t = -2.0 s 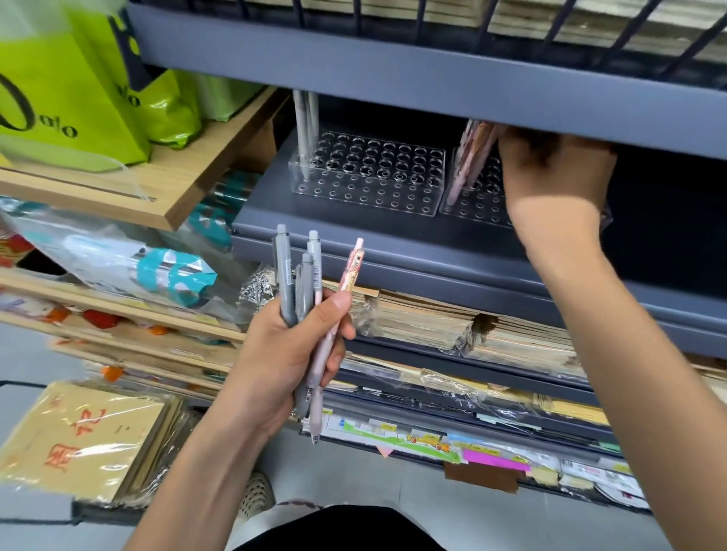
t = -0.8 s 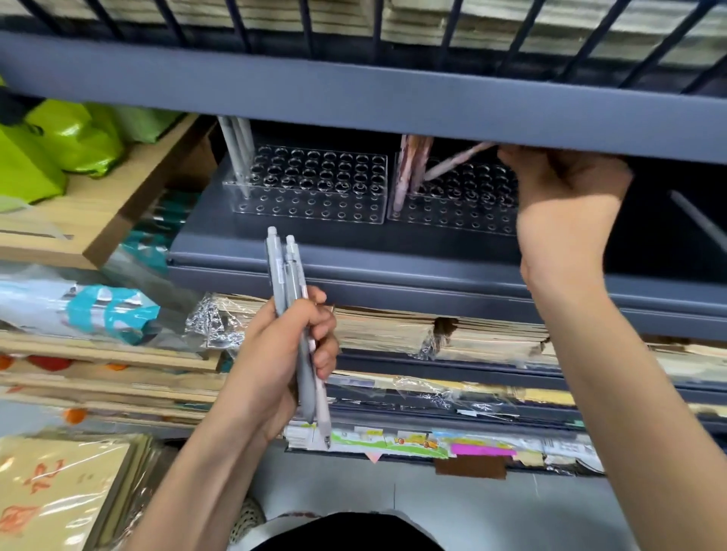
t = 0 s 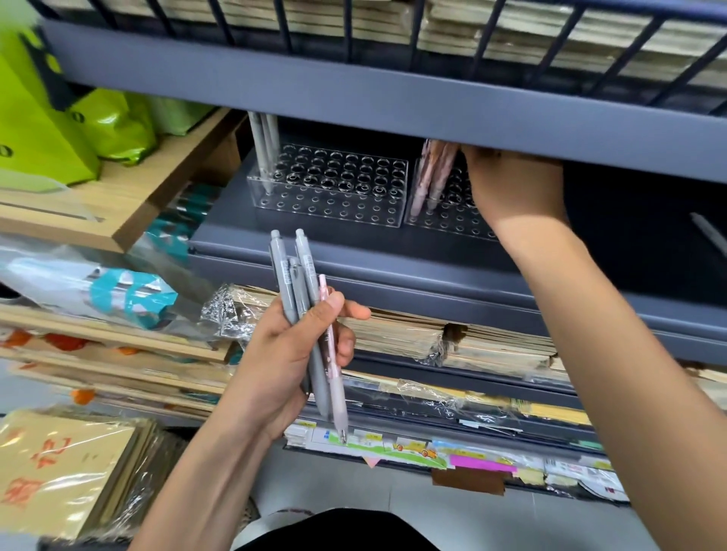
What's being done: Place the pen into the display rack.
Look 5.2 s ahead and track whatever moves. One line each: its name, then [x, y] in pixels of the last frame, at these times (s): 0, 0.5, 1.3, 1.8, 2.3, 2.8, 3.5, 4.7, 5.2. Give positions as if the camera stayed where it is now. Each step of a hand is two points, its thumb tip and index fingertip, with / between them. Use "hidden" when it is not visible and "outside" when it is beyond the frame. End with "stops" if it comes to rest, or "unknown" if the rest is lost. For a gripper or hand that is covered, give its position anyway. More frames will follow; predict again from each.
pink patterned pen: [333, 358] [279, 313] [408, 291] [500, 184] [455, 174] [445, 176] [425, 175] stops
gray retractable pen: hidden hidden hidden hidden hidden hidden [220, 332] [277, 155] [255, 149]
gray retractable pen: [315, 309] [247, 264] [254, 256] [308, 303] [296, 330] [251, 331] [220, 295] [144, 288] [124, 288]
gray retractable pen: [304, 324] [250, 290] [251, 280] hidden hidden hidden [199, 332] [137, 327] [115, 332]
gray retractable pen: [291, 309] [230, 272] [232, 261] [288, 286] [276, 309] [235, 319] [198, 292] [127, 286] [106, 288]
left hand: [341, 297]/[341, 306] [284, 256]/[284, 263] [278, 245]/[284, 262] [301, 249]/[319, 285] [293, 284]/[305, 317] [255, 300]/[260, 325] [242, 305]/[236, 301] [161, 278]/[191, 284] [134, 283]/[174, 285]
right hand: [473, 130]/[469, 113] [311, 360]/[318, 364] [370, 339]/[378, 322] [502, 197]/[513, 178] [453, 183]/[453, 176] [453, 177]/[455, 173] [450, 186]/[459, 164] [294, 144]/[293, 142] [248, 114]/[265, 141]

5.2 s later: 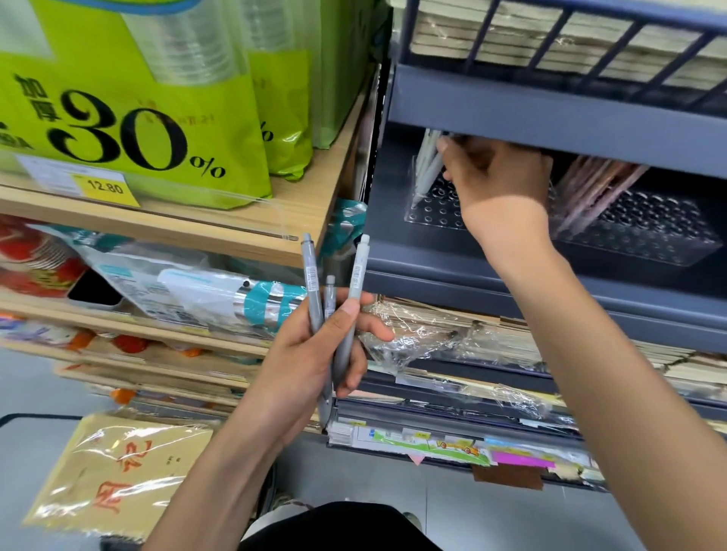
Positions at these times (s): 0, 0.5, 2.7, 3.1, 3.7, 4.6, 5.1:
gray retractable pen: [351, 309] [361, 321] hidden [455, 157] [455, 157] hidden hidden
gray retractable pen: [328, 350] [335, 360] [365, 347] [402, 353] [482, 253] [447, 156] [456, 159]
gray retractable pen: [315, 307] [320, 316] [318, 303] [353, 312] [376, 316] [381, 306] [411, 301]
left hand: [351, 303]/[369, 303] [358, 309]/[364, 325] [360, 293]/[365, 312] [396, 327]/[398, 321] [422, 306]/[421, 320] [382, 327]/[411, 322] [426, 325]/[429, 308]
right hand: [442, 136]/[444, 161] [420, 141]/[436, 161] unknown

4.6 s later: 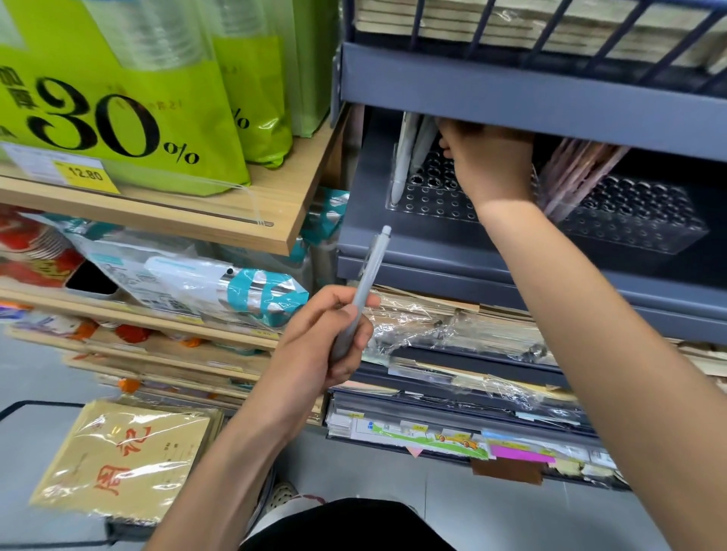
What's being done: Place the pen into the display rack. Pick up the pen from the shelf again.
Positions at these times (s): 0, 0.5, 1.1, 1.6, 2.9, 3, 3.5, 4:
gray retractable pen: [361, 293] [391, 289] [472, 145] [432, 150] [410, 138] hidden hidden hidden
left hand: [353, 310]/[380, 305] [396, 309]/[401, 293] [392, 270]/[392, 238] [388, 279]/[391, 236] [352, 443]/[360, 451] [356, 486]/[365, 492] outside outside
right hand: [443, 114]/[443, 120] [400, 256]/[399, 251] [522, 139]/[510, 139] [454, 111]/[450, 123] [520, 545]/[514, 540] outside outside outside

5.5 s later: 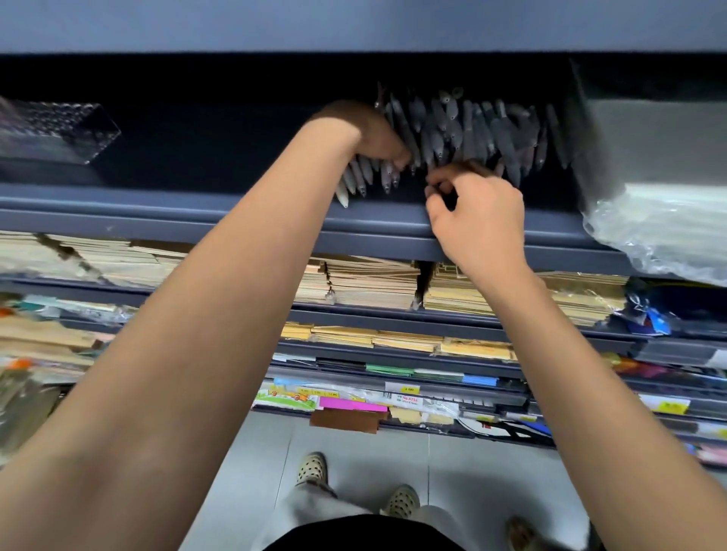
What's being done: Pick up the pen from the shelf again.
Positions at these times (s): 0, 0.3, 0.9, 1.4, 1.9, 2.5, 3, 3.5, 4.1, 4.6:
bunch of gray and pink pens: [366, 168] [358, 159] [320, 139] [330, 141] [310, 144] [310, 131] [250, 149] [244, 135] [234, 136] [224, 135]
pink patterned pen: hidden hidden hidden hidden hidden hidden [374, 138] [362, 139] [365, 145] [346, 122]
left hand: [404, 165]/[381, 167] [364, 166]/[352, 183] [304, 163]/[305, 139] [337, 164]/[335, 116] [310, 174]/[301, 133] [335, 137]/[321, 121] [278, 159]/[251, 169] [265, 143]/[252, 137] [262, 139]/[255, 137] [267, 134]/[251, 142]
right hand: [433, 185]/[433, 181] [435, 185]/[433, 181] [433, 175]/[428, 178] [376, 102]/[366, 96] [360, 148]/[361, 126] [344, 151]/[343, 126] [355, 95]/[356, 97] [342, 107]/[350, 99] [319, 107]/[344, 67] [358, 147]/[369, 151]

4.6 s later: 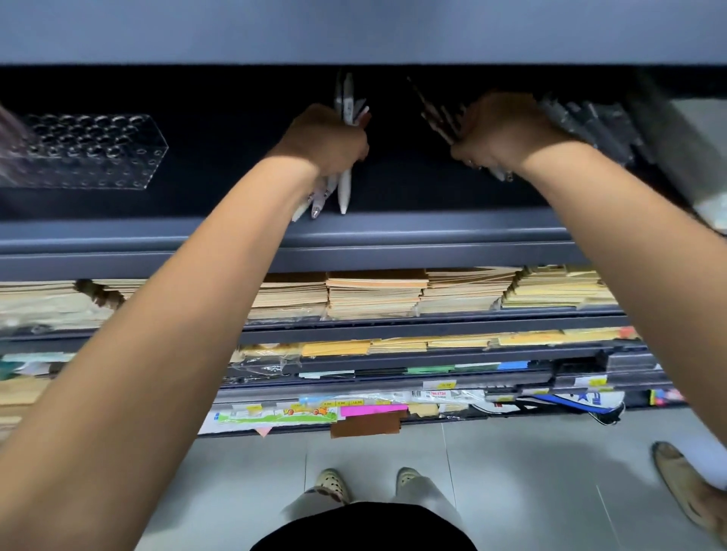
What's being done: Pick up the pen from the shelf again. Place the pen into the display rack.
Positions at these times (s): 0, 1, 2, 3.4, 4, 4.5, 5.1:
bunch of gray and pink pens: [338, 148] [227, 537] outside outside outside outside outside
pink patterned pen: [443, 127] [380, 379] outside hidden hidden outside hidden
pink patterned pen: hidden [227, 487] outside outside outside outside outside
pink patterned pen: hidden [213, 496] outside outside outside outside outside
left hand: [365, 144]/[351, 153] [268, 472]/[248, 479] outside outside outside outside outside
right hand: [463, 152]/[474, 156] [378, 429]/[374, 409] outside [7, 94]/[33, 69] outside/[36, 82] outside [20, 101]/[6, 82]

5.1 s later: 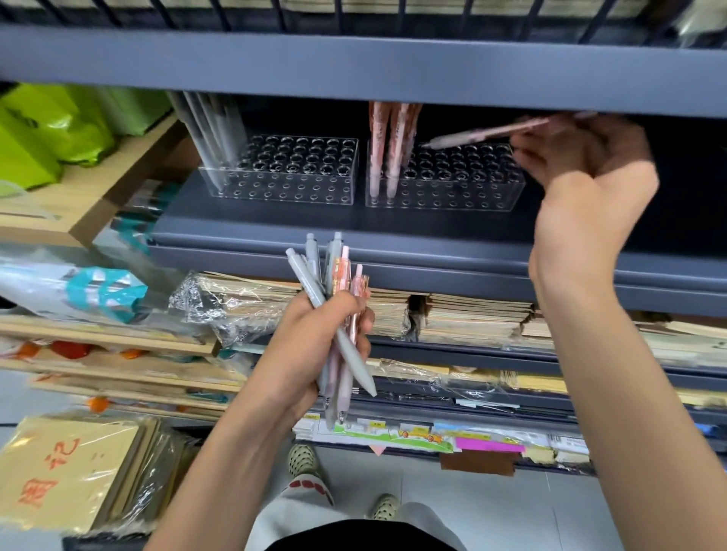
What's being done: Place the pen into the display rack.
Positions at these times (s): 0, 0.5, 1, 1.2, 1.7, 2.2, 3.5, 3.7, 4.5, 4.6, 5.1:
bunch of gray and pink pens: [333, 324] [318, 314] [331, 319] [337, 321] [333, 320] [347, 315] [334, 322] [333, 324] [359, 320] [361, 322] [352, 319]
pink patterned pen: [505, 130] [421, 132] [411, 135] [412, 137] [412, 133] [412, 133] hidden hidden hidden hidden hidden
pink patterned pen: [351, 324] [336, 313] [350, 318] [356, 323] [352, 318] [372, 312] [413, 142] [412, 144] [415, 150] stops
pink patterned pen: [340, 293] [325, 284] [339, 286] [345, 291] [342, 293] [361, 292] [345, 296] [347, 298] [381, 293] [387, 303] [395, 291]
left hand: [365, 304]/[365, 307] [352, 290]/[353, 295] [364, 295]/[368, 300] [366, 311]/[371, 319] [367, 313]/[370, 322] [383, 309]/[388, 306] [360, 299]/[354, 287] [360, 300]/[367, 301] [397, 297]/[396, 289] [394, 287]/[398, 284] [378, 285]/[375, 284]
right hand: [550, 139]/[558, 123] [468, 85]/[466, 70] [433, 85]/[434, 77] [436, 89]/[433, 91] [401, 162]/[401, 173] [380, 277]/[385, 277] [438, 90]/[438, 96] [435, 86]/[436, 95] [384, 269]/[389, 259] [390, 271]/[396, 260] [412, 241]/[428, 225]

